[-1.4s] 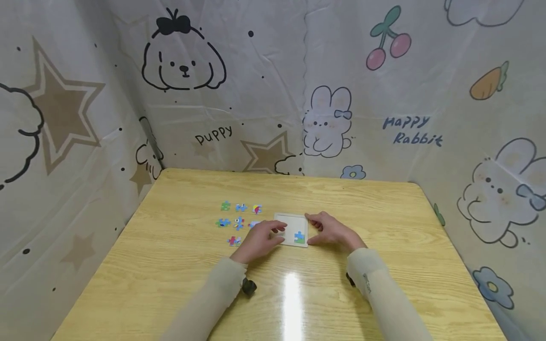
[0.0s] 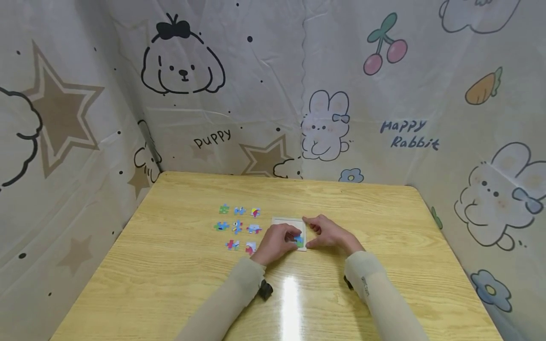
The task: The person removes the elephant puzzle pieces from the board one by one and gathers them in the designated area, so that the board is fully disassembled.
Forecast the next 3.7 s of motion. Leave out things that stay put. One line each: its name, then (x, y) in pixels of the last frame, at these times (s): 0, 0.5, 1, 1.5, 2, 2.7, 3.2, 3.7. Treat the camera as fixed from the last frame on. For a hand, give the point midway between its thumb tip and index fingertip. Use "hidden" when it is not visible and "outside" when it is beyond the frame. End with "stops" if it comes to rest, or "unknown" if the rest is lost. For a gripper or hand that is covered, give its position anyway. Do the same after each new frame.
blue and green corner puzzle piece: (299, 242) (298, 241) (289, 236) (271, 234) (247, 234) (220, 238) (217, 243) (216, 243)
left hand: (298, 238) (297, 236) (288, 232) (270, 231) (245, 232) (221, 236) stops

